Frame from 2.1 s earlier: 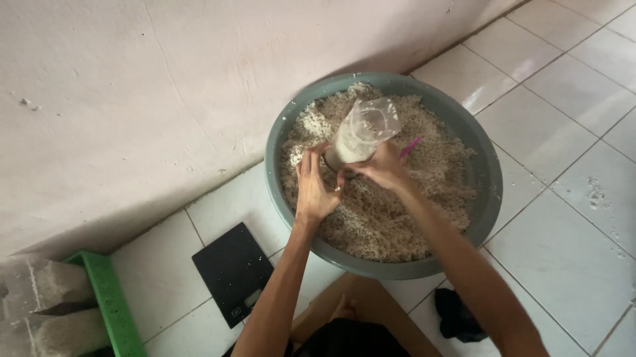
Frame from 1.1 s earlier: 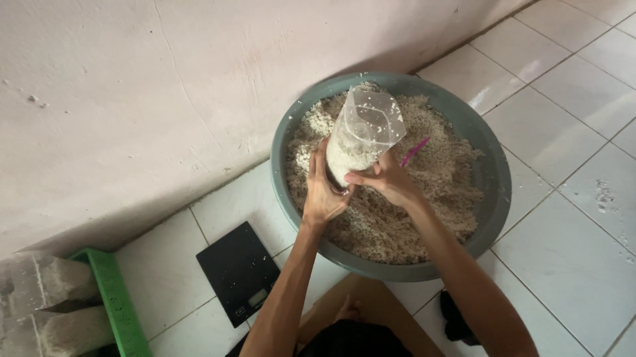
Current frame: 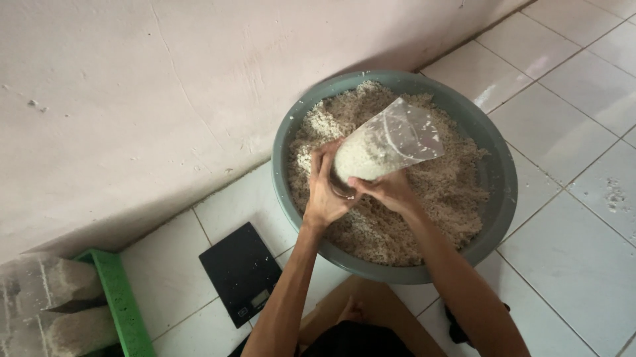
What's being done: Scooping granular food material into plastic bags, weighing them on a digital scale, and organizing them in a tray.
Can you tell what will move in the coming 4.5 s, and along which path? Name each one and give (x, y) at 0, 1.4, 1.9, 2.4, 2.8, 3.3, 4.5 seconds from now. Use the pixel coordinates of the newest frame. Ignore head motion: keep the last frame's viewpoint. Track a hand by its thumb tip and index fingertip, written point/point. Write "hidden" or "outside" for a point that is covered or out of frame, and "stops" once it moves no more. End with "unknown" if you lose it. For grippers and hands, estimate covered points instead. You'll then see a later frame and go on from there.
clear plastic bag of grains: (383, 146) (418, 129) (379, 140) (362, 138) (353, 141) (364, 145) (364, 143)
pink plastic scoop: (412, 157) (412, 157) (412, 157) (412, 157) (412, 157) (427, 143) (420, 105)
left hand: (366, 183)/(345, 142) (360, 181)/(362, 164) (361, 179)/(340, 139) (356, 175)/(328, 137) (359, 172)/(321, 137) (364, 177)/(331, 139) (367, 173)/(329, 138)
right hand: (356, 191)/(378, 135) (369, 148)/(399, 126) (344, 193)/(363, 145) (353, 177)/(351, 153) (379, 177)/(377, 171) (383, 162)/(383, 140) (452, 77)/(478, 102)

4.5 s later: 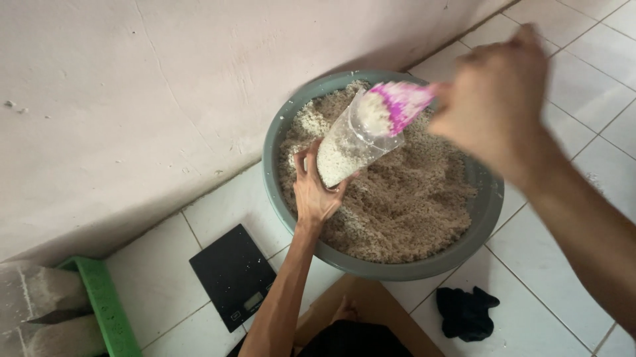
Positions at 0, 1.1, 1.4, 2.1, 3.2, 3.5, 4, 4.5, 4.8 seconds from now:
clear plastic bag of grains: (354, 142) (360, 134) (368, 134) (231, 261) (234, 288) (225, 276) (226, 277) (220, 274) (226, 276)
pink plastic scoop: (407, 102) (411, 173) stops
left hand: (357, 172)/(318, 138) (350, 169)/(317, 135) (328, 189)/(325, 158) (251, 297)/(205, 270) (237, 308)/(200, 296) (231, 304)/(207, 292) stops
right hand: (437, 74)/(464, 97) (344, 175)/(344, 156) (348, 153)/(373, 123) (252, 288)/(242, 245) (237, 312)/(227, 263) (235, 306)/(231, 262) (237, 310)/(235, 262) (234, 306)/(232, 256) (239, 302)/(233, 265)

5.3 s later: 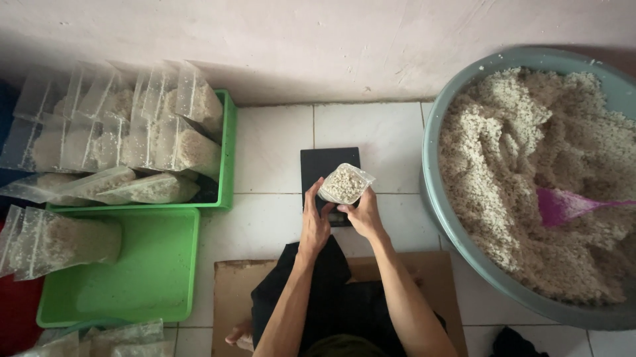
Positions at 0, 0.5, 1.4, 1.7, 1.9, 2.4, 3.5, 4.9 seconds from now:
clear plastic bag of grains: (344, 185) (347, 192) (357, 183) (355, 187) (356, 186) (351, 186) stops
left hand: (333, 203)/(323, 182) (333, 206)/(319, 183) (319, 200)/(323, 188) (326, 209)/(324, 190) (331, 207)/(326, 187) (327, 208)/(329, 195) (326, 198)/(325, 179) (325, 199)/(325, 181)
right hand: (334, 211)/(347, 180) (332, 217)/(351, 170) (339, 201)/(362, 176) (341, 209)/(356, 184) (344, 210)/(362, 179) (341, 212)/(354, 183) (335, 204)/(351, 172) (355, 209)/(357, 174)

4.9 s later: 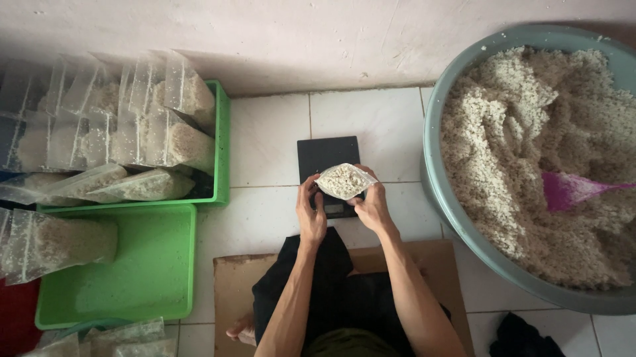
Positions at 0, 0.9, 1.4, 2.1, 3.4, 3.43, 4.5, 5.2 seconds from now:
clear plastic bag of grains: (345, 181) (334, 181) (327, 182) (328, 181) (338, 176) (338, 176) (326, 179) (326, 179)
pink plastic scoop: (583, 189) (583, 189) (552, 184) (552, 198) (449, 166) (437, 166) (374, 167) (364, 164)
left hand: (320, 194)/(319, 175) (314, 193)/(313, 177) (314, 192)/(312, 181) (314, 193)/(311, 182) (335, 202)/(308, 178) stops
right hand: (351, 202)/(352, 167) (387, 190)/(388, 170) (579, 185)/(589, 172) (591, 215)/(577, 217) (502, 170)/(492, 178) (486, 170)/(482, 178) (402, 160)/(413, 166) (395, 156)/(402, 162)

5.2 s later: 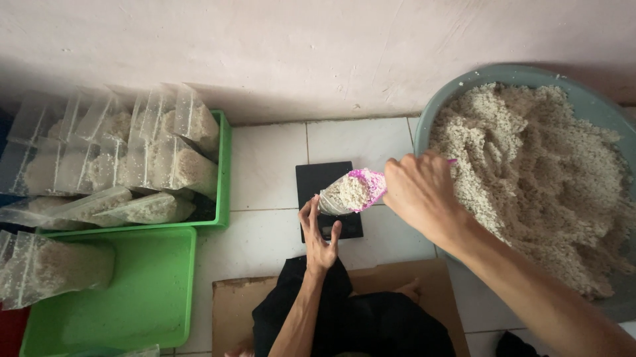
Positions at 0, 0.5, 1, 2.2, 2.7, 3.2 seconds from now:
pink plastic scoop: (368, 186) (393, 163) (358, 192) (385, 195) (530, 197) (514, 230)
left hand: (340, 221)/(319, 196) (339, 221)/(319, 196) (337, 218)/(319, 198) (336, 219)/(315, 199) (325, 220)/(310, 201) (316, 215)/(300, 203)
right hand: (396, 179)/(402, 184) (364, 185)/(364, 188) (390, 181)/(391, 191) (421, 193)/(434, 208) (569, 205)/(575, 206) (545, 231)/(545, 242)

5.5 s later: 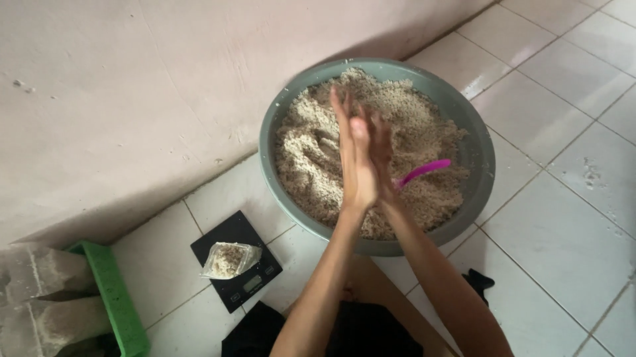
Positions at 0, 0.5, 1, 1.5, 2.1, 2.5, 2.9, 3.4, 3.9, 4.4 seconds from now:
clear plastic bag of grains: (230, 260) (230, 260) (230, 260) (233, 268) (231, 269) (238, 263) stops
left hand: (377, 124)/(360, 84) (297, 225)/(282, 200) (227, 296)/(194, 289) (245, 275)/(202, 264) (221, 276)/(207, 257) (179, 253)/(225, 251) (175, 260)/(230, 252) (199, 289)/(223, 269) (230, 279)/(226, 275) (219, 271)/(210, 256)
right hand: (359, 120)/(379, 108) (311, 202)/(302, 178) (246, 291)/(254, 280) (253, 288)/(255, 250) (250, 287)/(255, 251) (239, 291)/(250, 252) (241, 287)/(250, 252) (240, 289)/(251, 254) (245, 284)/(252, 253) (246, 284)/(251, 251)

